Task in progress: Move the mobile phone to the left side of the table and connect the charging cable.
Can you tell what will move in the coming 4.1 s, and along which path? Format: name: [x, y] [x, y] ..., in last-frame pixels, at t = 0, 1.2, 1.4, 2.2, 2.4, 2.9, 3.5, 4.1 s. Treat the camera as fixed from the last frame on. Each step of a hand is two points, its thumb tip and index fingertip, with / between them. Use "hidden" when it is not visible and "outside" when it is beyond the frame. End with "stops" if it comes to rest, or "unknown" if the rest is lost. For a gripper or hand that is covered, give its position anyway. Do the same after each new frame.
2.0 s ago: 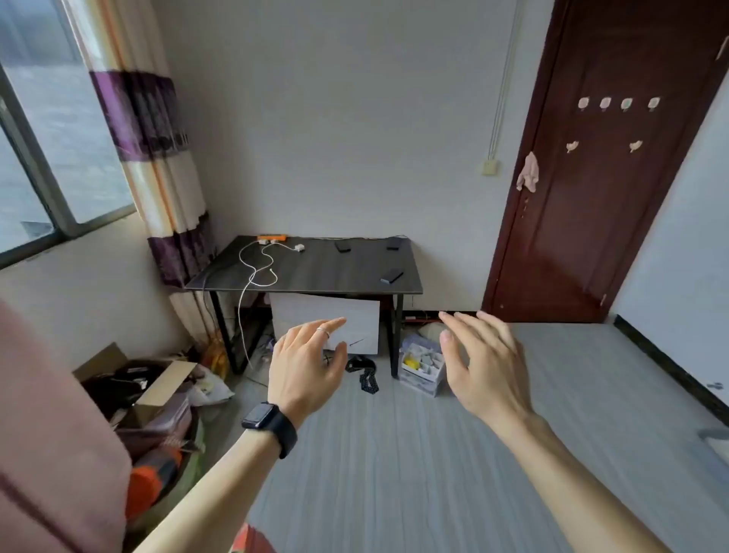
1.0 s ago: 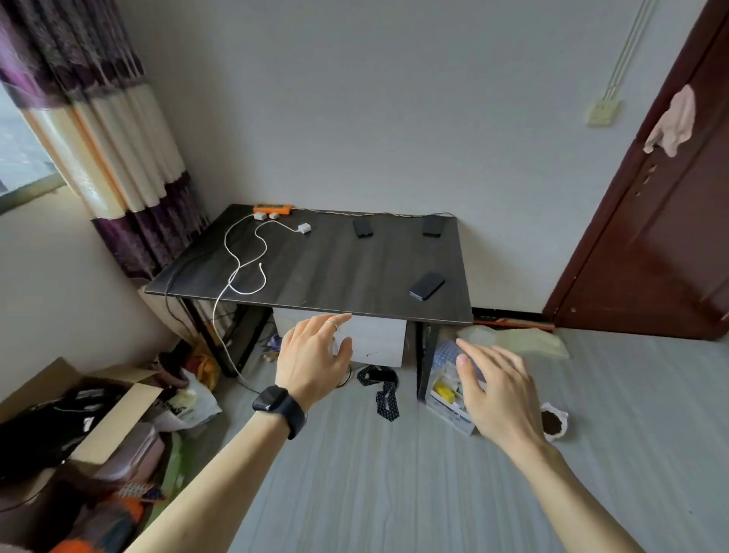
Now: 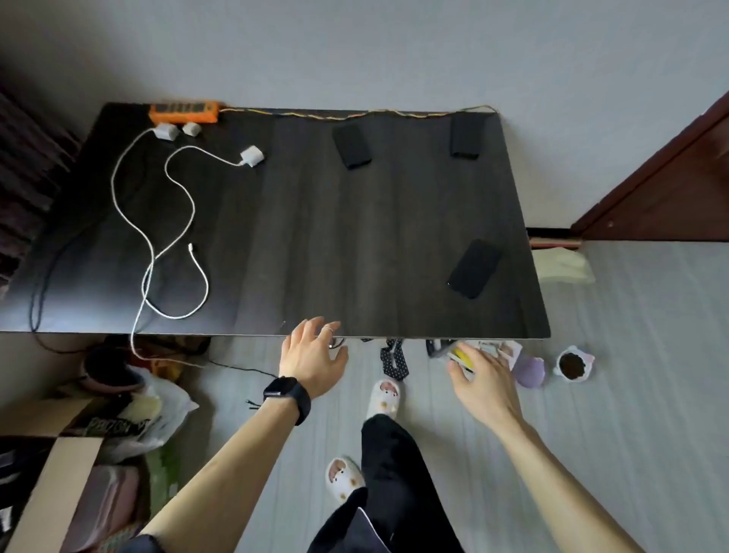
black smartphone: [474, 269] [436, 285] [381, 274] [108, 310] [61, 325] [76, 292] [84, 272] [84, 276]
left hand: [344, 345]/[335, 321] [339, 304]/[333, 285] [334, 271]/[329, 271] [85, 314]/[78, 300] [34, 328]/[37, 316] [56, 293]/[57, 285] [100, 280]/[62, 267] [92, 290]/[62, 273]
right hand: [454, 366]/[460, 350] [426, 287]/[443, 292] [376, 285]/[378, 283] [163, 308]/[163, 308] [144, 309]/[145, 305] [135, 278]/[133, 265] [149, 286]/[146, 269] [143, 281]/[147, 264]

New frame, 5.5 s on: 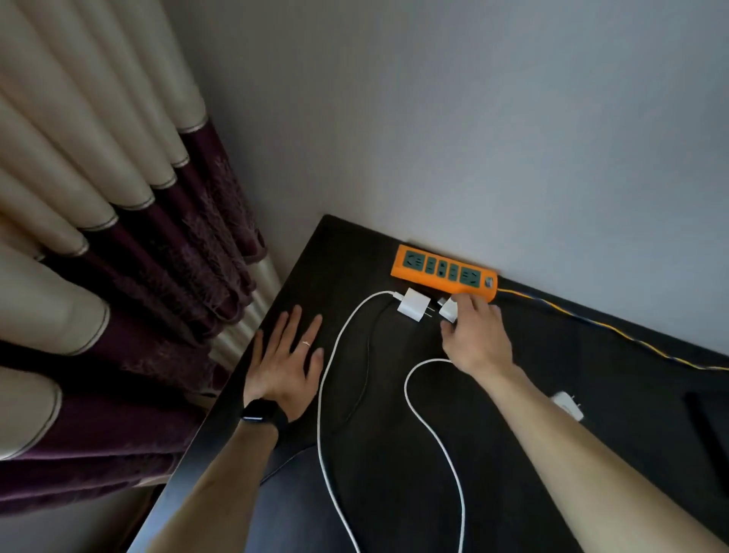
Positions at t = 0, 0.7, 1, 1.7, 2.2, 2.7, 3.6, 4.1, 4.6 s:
small white charger plug: [449, 309] [460, 250] [427, 250] [421, 255] stops
black multi-head charging cable: [308, 448] [308, 448] [302, 455] [305, 430] [330, 443] [324, 443] outside outside outside
left hand: [316, 348]/[315, 313] [316, 348]/[312, 312] [316, 348]/[311, 311] [315, 347]/[310, 311] [316, 348]/[310, 312] [315, 350]/[311, 314] outside outside outside
right hand: [443, 323]/[453, 298] [454, 260]/[455, 237] [423, 258]/[438, 232] [421, 265]/[418, 241] [417, 260]/[425, 246] [417, 261]/[428, 253] outside outside outside

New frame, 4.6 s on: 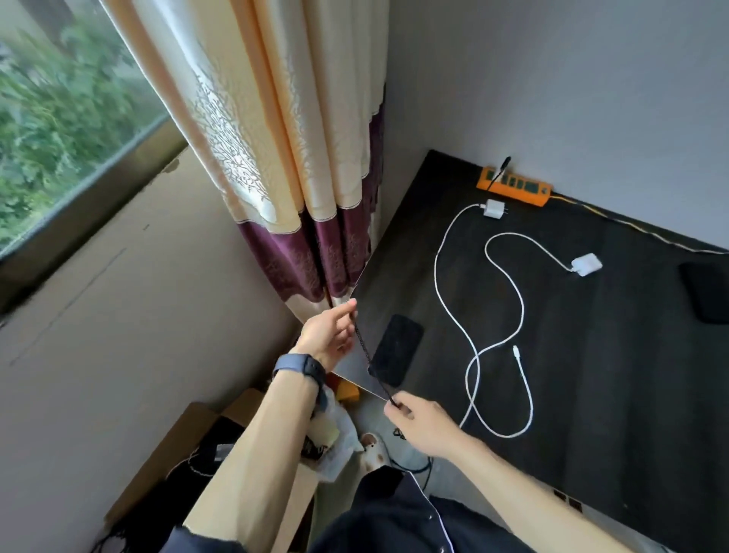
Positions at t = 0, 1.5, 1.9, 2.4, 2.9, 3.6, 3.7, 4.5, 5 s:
black multi-head charging cable: [371, 359] [361, 509] [371, 488] [367, 532] [363, 538] [347, 520] [347, 517] [357, 545] [383, 513]
left hand: [358, 304]/[354, 310] [306, 494]/[321, 476] [290, 500]/[296, 497] outside/[362, 516] [279, 540]/[282, 505] [292, 513]/[289, 507] [288, 523]/[291, 504] [375, 531]/[386, 542] [373, 546]/[380, 543]
right hand: [388, 405]/[393, 418] outside [427, 536]/outside outside outside outside outside [423, 515]/[414, 511] [411, 491]/[392, 491]

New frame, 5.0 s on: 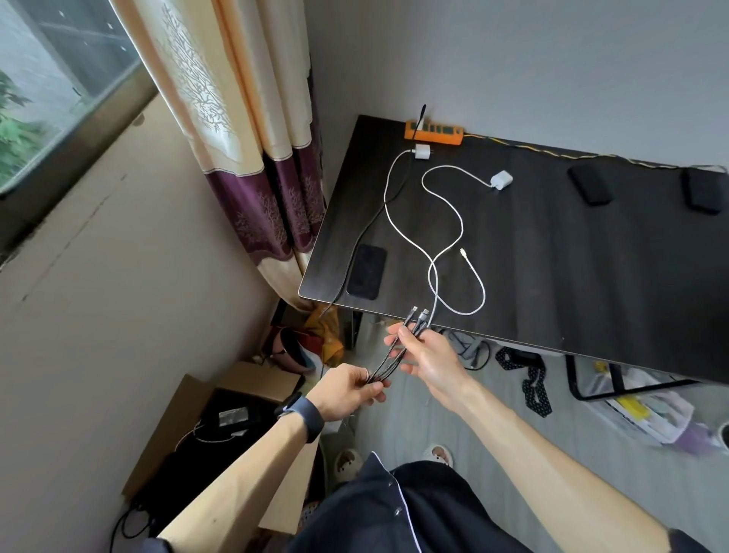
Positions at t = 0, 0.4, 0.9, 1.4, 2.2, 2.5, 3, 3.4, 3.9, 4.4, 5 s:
black smartphone: [367, 271] [367, 271] [367, 271] [367, 271] [367, 263] [367, 261] [362, 266] [355, 269] [379, 275] [378, 285] [367, 247]
black multi-head charging cable: [384, 367] [389, 385] [403, 385] [397, 369] [396, 362] [399, 356] [392, 361] [386, 357] [390, 340] stops
left hand: [381, 384]/[386, 386] [372, 337]/[374, 319] [399, 332]/[403, 320] [401, 346]/[401, 338] [379, 289]/[350, 273] [379, 287]/[351, 263] [364, 292]/[342, 265] [355, 295]/[332, 271] [385, 301]/[368, 282] [370, 286]/[366, 281] [361, 247]/[365, 247]
right hand: [400, 328]/[387, 332] [395, 335]/[382, 342] [404, 343]/[392, 348] [422, 347]/[425, 336] [409, 321]/[397, 333] [412, 320]/[400, 330] [404, 319]/[393, 329] [397, 319]/[385, 329] [396, 277]/[391, 290] [390, 271]/[401, 293] [392, 283]/[388, 283]

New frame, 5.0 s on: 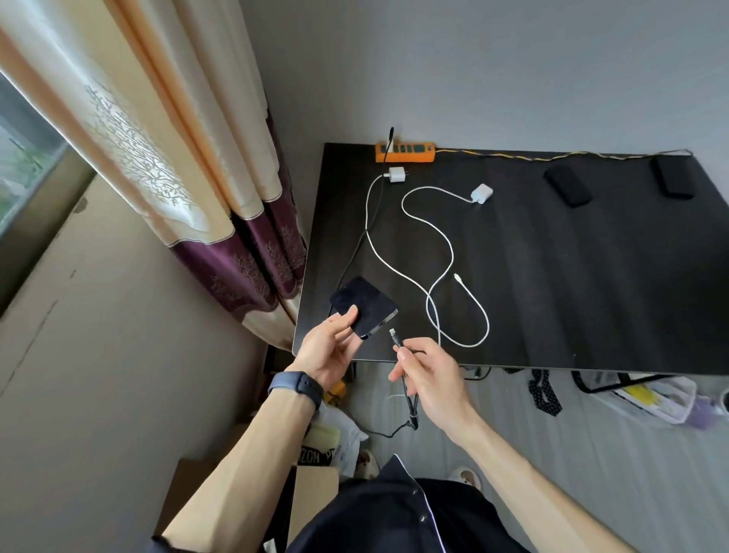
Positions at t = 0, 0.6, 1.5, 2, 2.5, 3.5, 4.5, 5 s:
black smartphone: [364, 307] [375, 309] [368, 302] [357, 342] [352, 345] [335, 324] [334, 326] [331, 310]
black multi-head charging cable: [411, 408] [416, 400] [413, 413] [364, 411] [335, 381] [333, 341] stops
left hand: [359, 310]/[363, 308] [368, 314]/[369, 314] [369, 313]/[367, 296] [352, 348]/[355, 334] [327, 347]/[307, 338] [309, 339]/[306, 318] [311, 347]/[309, 319] [336, 348]/[334, 317]
right hand: [401, 351]/[396, 351] [403, 343]/[400, 352] [399, 350]/[395, 359] [370, 364]/[369, 366] [359, 364]/[362, 366] [339, 335]/[352, 312] [332, 351]/[343, 315] [375, 362]/[378, 333]

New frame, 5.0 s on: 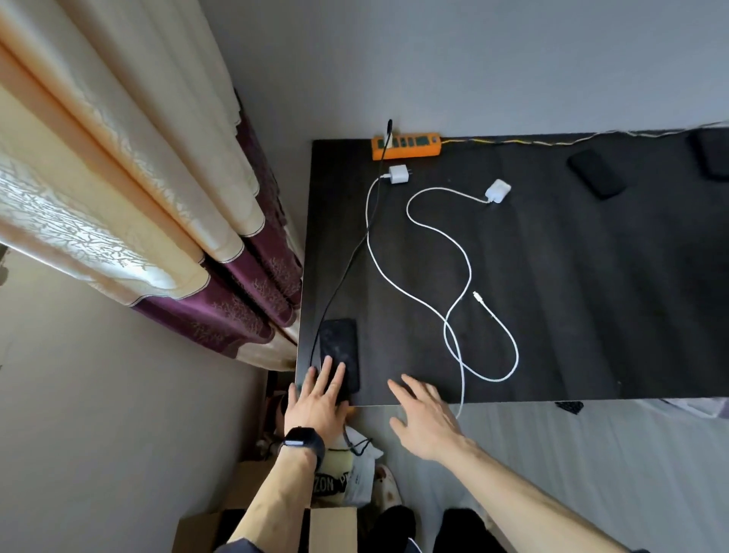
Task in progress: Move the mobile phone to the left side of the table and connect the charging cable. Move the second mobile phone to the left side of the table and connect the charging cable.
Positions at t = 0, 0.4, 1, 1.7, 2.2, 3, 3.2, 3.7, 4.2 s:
black smartphone: [597, 173] [597, 173] [597, 173] [597, 173] [598, 171] [669, 188] [692, 217] [585, 321] [418, 354]
left hand: [345, 397]/[340, 359] [342, 387]/[340, 352] [542, 332]/[536, 291] [663, 231]/[644, 210] [640, 197]/[611, 176] [711, 168]/[692, 171] outside/[714, 199] [607, 332]/[579, 300] [421, 371]/[404, 344]
right hand: [392, 414]/[392, 374] [409, 424]/[404, 383] [636, 361]/[640, 328] outside [682, 284]/[693, 254] [710, 248]/[698, 255] outside/[721, 216] [619, 307]/[605, 289] [489, 350]/[486, 328]

